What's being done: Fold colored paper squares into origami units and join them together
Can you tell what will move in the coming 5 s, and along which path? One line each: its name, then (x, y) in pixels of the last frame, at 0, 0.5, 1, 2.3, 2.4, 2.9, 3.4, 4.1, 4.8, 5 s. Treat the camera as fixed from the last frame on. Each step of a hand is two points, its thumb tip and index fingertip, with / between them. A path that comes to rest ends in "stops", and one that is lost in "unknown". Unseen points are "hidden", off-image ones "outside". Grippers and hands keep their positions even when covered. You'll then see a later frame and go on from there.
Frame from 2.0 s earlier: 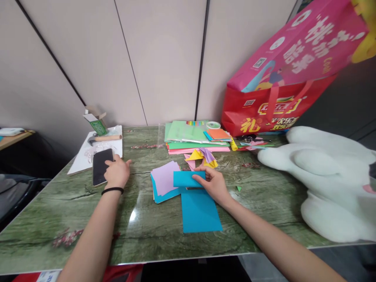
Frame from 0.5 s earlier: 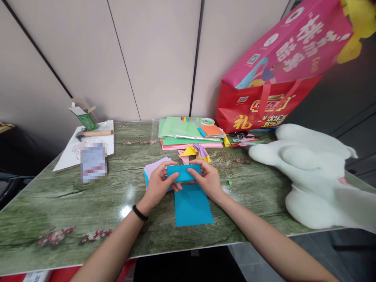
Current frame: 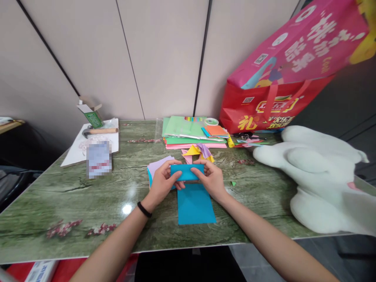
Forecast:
left hand: (185, 171)/(182, 164) (183, 170)/(181, 163) (182, 169)/(181, 164) (184, 172)/(182, 167) (184, 172)/(182, 168) (190, 178)/(184, 169) (191, 179)/(188, 177) (187, 175)/(185, 174) (185, 172)/(184, 174) (184, 172)/(184, 171)

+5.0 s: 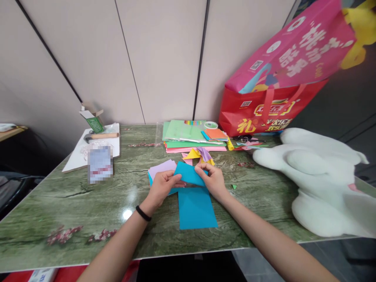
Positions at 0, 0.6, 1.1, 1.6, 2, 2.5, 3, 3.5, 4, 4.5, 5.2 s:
left hand: (185, 176)/(185, 174) (186, 182)/(192, 175) (187, 181)/(187, 163) (185, 177)/(185, 170) (184, 176)/(184, 171) (183, 176)/(187, 175) (185, 180)/(191, 174) (183, 178)/(188, 171) (183, 179)/(190, 172) (182, 177)/(187, 168) (181, 175)/(183, 165)
right hand: (196, 168)/(195, 171) (192, 172)/(192, 173) (192, 171)/(192, 171) (192, 172)/(192, 172) (192, 171)/(192, 172) (192, 171)/(192, 172) (191, 172)/(191, 170) (185, 184)/(190, 159) (186, 184)/(188, 169) (187, 182)/(189, 172) (191, 177)/(190, 170)

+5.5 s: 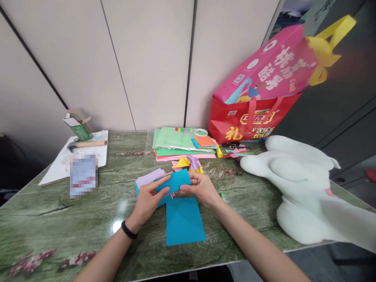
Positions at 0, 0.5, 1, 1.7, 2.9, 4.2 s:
left hand: (170, 188)/(171, 176) (171, 188)/(174, 176) (172, 190)/(175, 177) (173, 193)/(176, 178) (163, 183)/(162, 172) (173, 188)/(167, 169)
right hand: (180, 189)/(180, 180) (181, 189)/(179, 180) (179, 192)/(179, 181) (178, 192)/(180, 183) (179, 186)/(179, 180) (172, 201)/(170, 183)

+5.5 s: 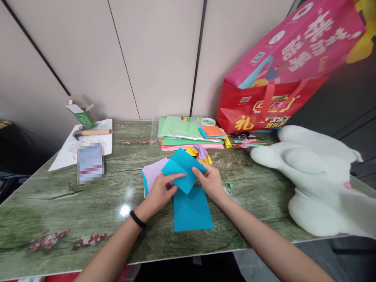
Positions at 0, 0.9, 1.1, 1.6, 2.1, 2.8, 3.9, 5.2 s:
folded blue paper square: (184, 170) (177, 166) (180, 163) (184, 180) (177, 169) (180, 166) (184, 169) (188, 171)
left hand: (178, 186)/(187, 176) (180, 176)/(178, 175) (177, 174)/(166, 153) (179, 176)/(178, 173) (174, 170)/(174, 173) (176, 171)/(179, 168) (178, 176)/(170, 159) (178, 175)/(169, 175)
right hand: (193, 168)/(190, 168) (188, 173)/(185, 168) (189, 176)/(185, 171) (195, 173)/(186, 174) (183, 186)/(179, 182) (186, 180)/(184, 182) (186, 178)/(187, 175) (185, 178)/(187, 177)

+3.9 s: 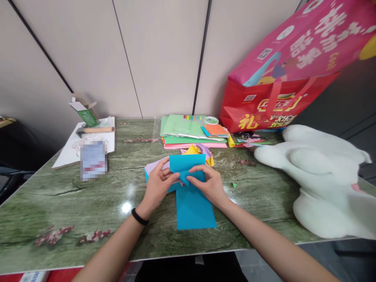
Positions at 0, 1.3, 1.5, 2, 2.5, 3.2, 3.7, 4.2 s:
left hand: (181, 174)/(172, 157) (181, 173)/(172, 173) (182, 174)/(174, 172) (182, 175)/(178, 172) (182, 175)/(178, 163) (182, 176)/(166, 155) (182, 176)/(169, 158) (182, 176)/(174, 160)

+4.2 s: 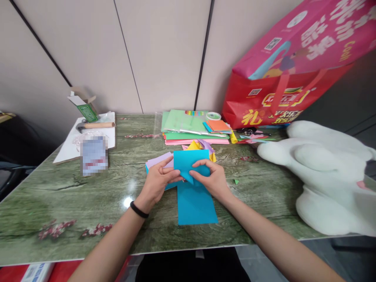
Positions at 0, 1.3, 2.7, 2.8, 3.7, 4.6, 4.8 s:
folded blue paper square: (190, 165) (187, 168) (184, 158) (183, 157) (183, 165) (185, 181) (186, 187)
left hand: (183, 172)/(175, 156) (189, 180)/(182, 182) (186, 171)/(179, 180) (185, 169)/(178, 181) (184, 173)/(178, 175) (180, 168)/(177, 172) (183, 172)/(180, 175)

